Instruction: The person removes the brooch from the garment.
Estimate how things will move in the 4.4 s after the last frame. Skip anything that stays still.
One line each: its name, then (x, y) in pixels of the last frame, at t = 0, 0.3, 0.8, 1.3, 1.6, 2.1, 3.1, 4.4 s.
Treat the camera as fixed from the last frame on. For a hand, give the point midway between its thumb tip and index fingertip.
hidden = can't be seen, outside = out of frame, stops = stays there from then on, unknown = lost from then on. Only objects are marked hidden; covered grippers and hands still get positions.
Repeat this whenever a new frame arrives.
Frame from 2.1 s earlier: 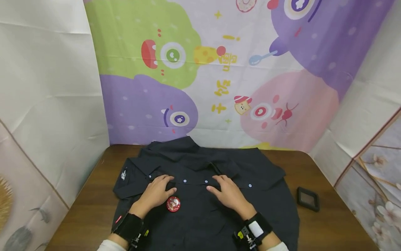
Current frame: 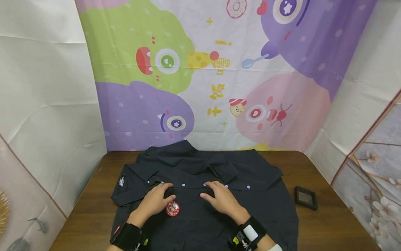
left hand: (173, 188) (173, 188) (174, 189) (173, 188) (174, 189) (173, 191) (175, 196) (175, 198)

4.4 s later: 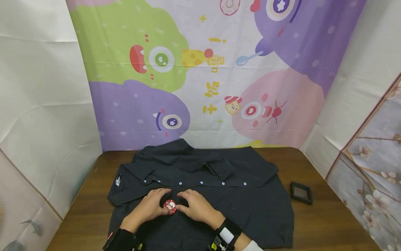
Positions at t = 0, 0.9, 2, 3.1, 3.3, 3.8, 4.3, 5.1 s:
left hand: (172, 197) (170, 201) (169, 206) stops
right hand: (176, 197) (172, 202) stops

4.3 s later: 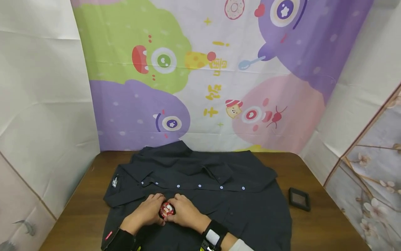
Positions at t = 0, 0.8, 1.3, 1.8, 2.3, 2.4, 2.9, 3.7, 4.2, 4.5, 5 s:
round red brooch: (167, 210) (167, 210) (168, 209) (168, 210) (168, 210) (168, 210) (170, 209) (170, 210) (172, 209) stops

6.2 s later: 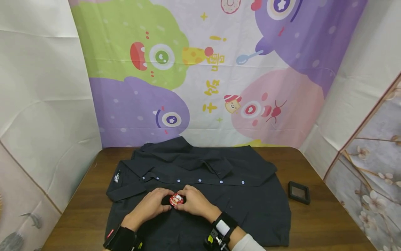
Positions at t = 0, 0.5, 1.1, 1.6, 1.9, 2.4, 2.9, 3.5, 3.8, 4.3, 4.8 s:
round red brooch: (177, 200) (177, 199) (176, 198) (176, 198) (176, 197) (178, 195) (178, 195) stops
left hand: (172, 197) (172, 196) (173, 195) (173, 195) (174, 194) (175, 193) (175, 192) stops
right hand: (175, 198) (175, 197) (175, 195) (174, 195) (175, 195) (176, 193) (176, 192) (177, 190) stops

